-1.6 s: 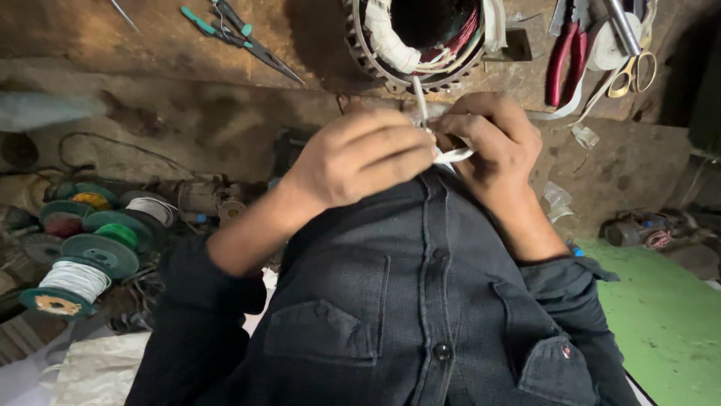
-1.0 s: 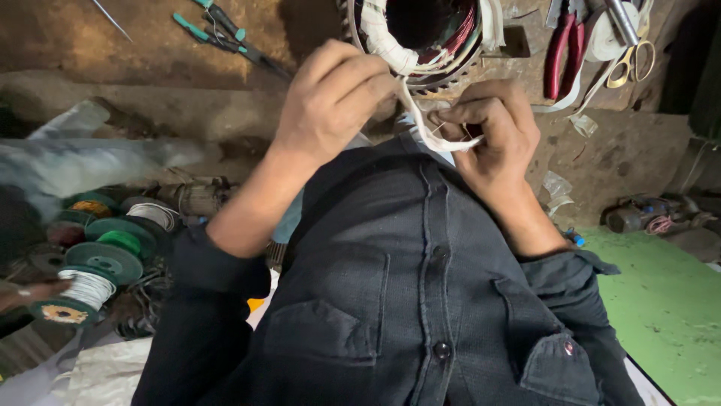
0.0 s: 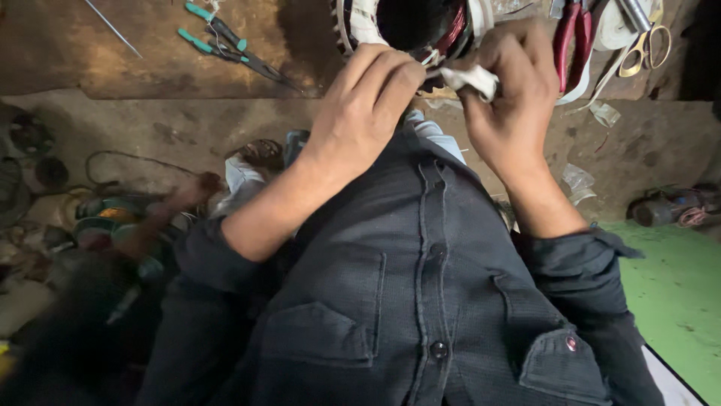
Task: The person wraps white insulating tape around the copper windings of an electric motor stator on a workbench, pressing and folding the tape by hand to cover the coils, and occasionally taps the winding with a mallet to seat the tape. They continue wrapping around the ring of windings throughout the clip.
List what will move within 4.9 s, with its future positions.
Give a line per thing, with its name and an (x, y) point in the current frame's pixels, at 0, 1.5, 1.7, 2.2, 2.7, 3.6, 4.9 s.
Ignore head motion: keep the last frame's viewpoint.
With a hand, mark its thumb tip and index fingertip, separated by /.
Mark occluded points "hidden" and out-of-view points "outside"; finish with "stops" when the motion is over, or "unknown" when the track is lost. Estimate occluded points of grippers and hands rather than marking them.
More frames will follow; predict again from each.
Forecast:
white cloth tape strip: (467, 79) (521, 95) (589, 149) (473, 157) outside (464, 17) (450, 51)
thin wire lacing needle: hidden hidden hidden (466, 39) (470, 22) outside hidden
left hand: (406, 89)/(415, 66) (405, 63)/(418, 39) (406, 64)/(419, 50) (410, 70)/(424, 41) (414, 85)/(419, 54) (406, 73)/(406, 77) (436, 32)/(427, 12)

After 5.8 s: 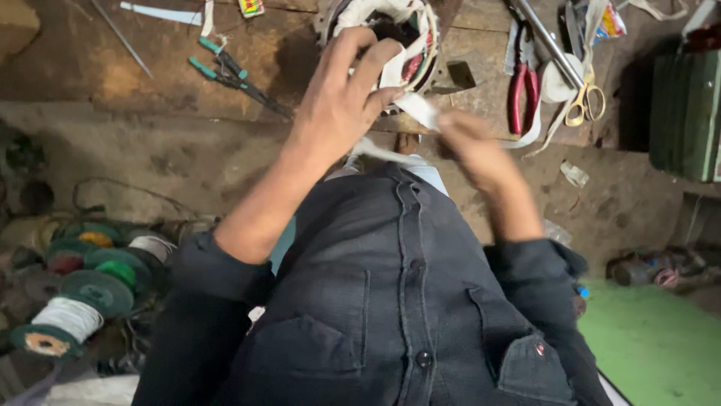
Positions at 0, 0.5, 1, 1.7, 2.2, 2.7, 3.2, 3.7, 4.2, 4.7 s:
white cloth tape strip: (417, 109) (450, 108) (496, 160) (471, 129) (472, 95) (426, 44) (506, 127) (527, 112) (589, 79) (427, 39)
left hand: (393, 93)/(392, 49) (405, 90)/(393, 72) (430, 129)/(431, 112) (472, 159)/(480, 145) (405, 114)/(411, 90) (422, 82)/(401, 53) (404, 75)/(405, 74) (350, 24)/(358, 7) (384, 72)/(391, 68) (396, 81)/(400, 70)
right hand: (454, 124)/(449, 115) (496, 113)/(477, 125) (529, 192)/(516, 178) (448, 125)/(438, 113) (447, 84)/(464, 73) (435, 44)/(446, 15) (613, 199)/(605, 192) (692, 227)/(675, 202) outside (441, 49)/outside

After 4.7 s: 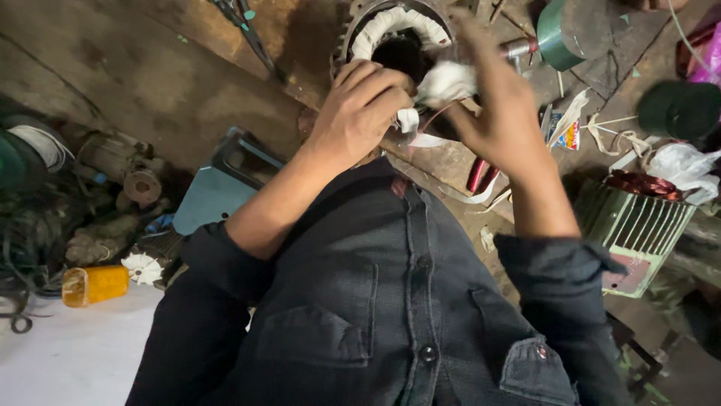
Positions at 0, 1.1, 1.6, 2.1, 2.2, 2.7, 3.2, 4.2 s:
white cloth tape strip: (442, 88) (415, 121) (411, 116) (431, 96) (434, 97) (464, 192) (406, 132) (446, 170)
left hand: (398, 109)/(407, 102) (394, 111)/(406, 97) (396, 97)/(399, 89) (412, 93)/(416, 76) (418, 92)/(417, 77) (426, 97)/(418, 90) (407, 117)/(429, 64) (412, 104)/(409, 88)
right hand: (448, 102)/(473, 23) (471, 38)/(446, 36) (422, 55)/(423, 62) (460, 93)/(435, 63) (461, 121)/(444, 99) (582, 339)/(584, 330) (422, 154)/(434, 140) (500, 229)/(481, 219)

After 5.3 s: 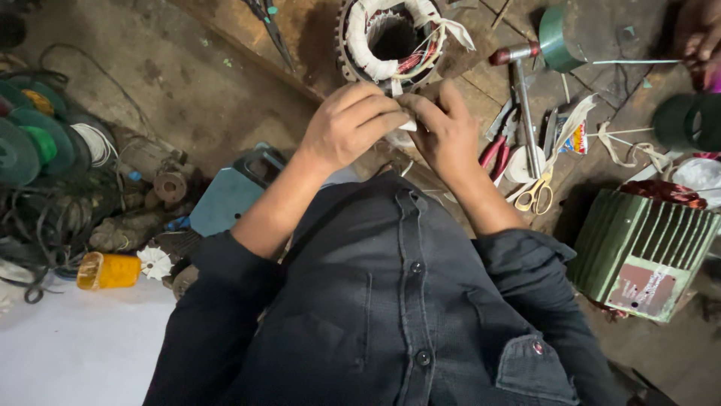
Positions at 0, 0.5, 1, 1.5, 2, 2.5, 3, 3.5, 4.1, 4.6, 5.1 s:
white cloth tape strip: (406, 122) (405, 121) (409, 116) (407, 63) (413, 49) (407, 92) (415, 55) (435, 138) (482, 203) (467, 204) (415, 91)
left hand: (389, 126)/(404, 113) (403, 113)/(408, 102) (384, 110)/(391, 95) (408, 86)/(396, 44) (403, 73)/(395, 60) (411, 103)/(395, 99) (404, 71)/(390, 63) (389, 65)/(399, 54) (391, 62)/(396, 54) (391, 66)/(393, 60) (381, 64)/(391, 52)
right hand: (413, 119)/(400, 96) (414, 111)/(409, 98) (428, 112)/(422, 104) (426, 60)/(437, 55) (441, 66)/(428, 43) (428, 109)/(422, 91) (438, 81)/(430, 68) (482, 178)/(487, 191) (569, 353)/(579, 348) (575, 319)/(610, 293) (493, 106)/(497, 77)

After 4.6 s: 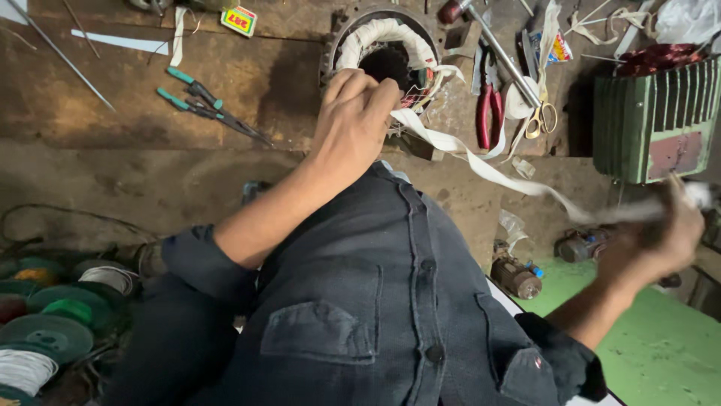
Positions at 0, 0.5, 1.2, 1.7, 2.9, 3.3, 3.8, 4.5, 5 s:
white cloth tape strip: (518, 184) (431, 121) (456, 113) (416, 112) (414, 107) (419, 101) (440, 171) (442, 179) (430, 187)
left hand: (389, 105)/(393, 103) (380, 109)/(388, 97) (383, 105)/(383, 93) (381, 115)/(381, 127) (392, 99)/(389, 84) (403, 95)/(399, 83) (407, 68)/(400, 47) (412, 115)/(406, 98) (410, 121)/(403, 103)
right hand: (645, 219)/(669, 188) (510, 99)/(507, 76) (529, 138)/(530, 113) (445, 79)/(429, 63) (386, 156)/(407, 135) (409, 178)/(409, 173) (466, 229)/(468, 223) (460, 226)/(465, 215) (411, 279)/(430, 264)

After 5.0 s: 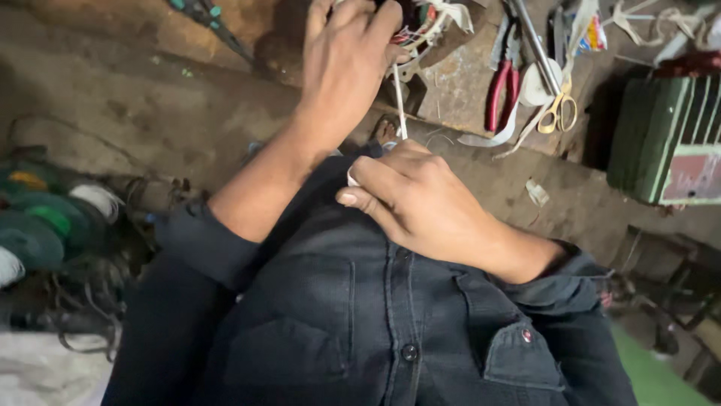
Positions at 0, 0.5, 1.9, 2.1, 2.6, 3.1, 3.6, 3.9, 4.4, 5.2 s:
white cloth tape strip: (401, 118) (396, 134) (374, 137) (364, 134) (361, 124) (358, 125) (367, 121) (371, 113) (371, 118) (418, 84)
motor stator with copper windings: (389, 17) (389, 17) (394, 1) (398, 5) outside outside outside outside outside outside
red-headed mallet with metal handle: (532, 39) (532, 39) hidden outside outside outside outside outside stops
left hand: (401, 50)/(394, 20) (340, 60)/(362, 74) (357, 67)/(365, 80) (355, 65)/(367, 91) (350, 57)/(373, 70) (350, 59)/(373, 68) (347, 54)/(345, 64) (337, 35)/outside (330, 17)/outside (380, 139)/(400, 128)
right hand: (353, 208)/(379, 199) (481, 217)/(434, 169) (570, 6)/outside (547, 21)/outside (535, 14)/outside (534, 36)/outside (580, 24)/outside outside outside (423, 110)/(395, 103)

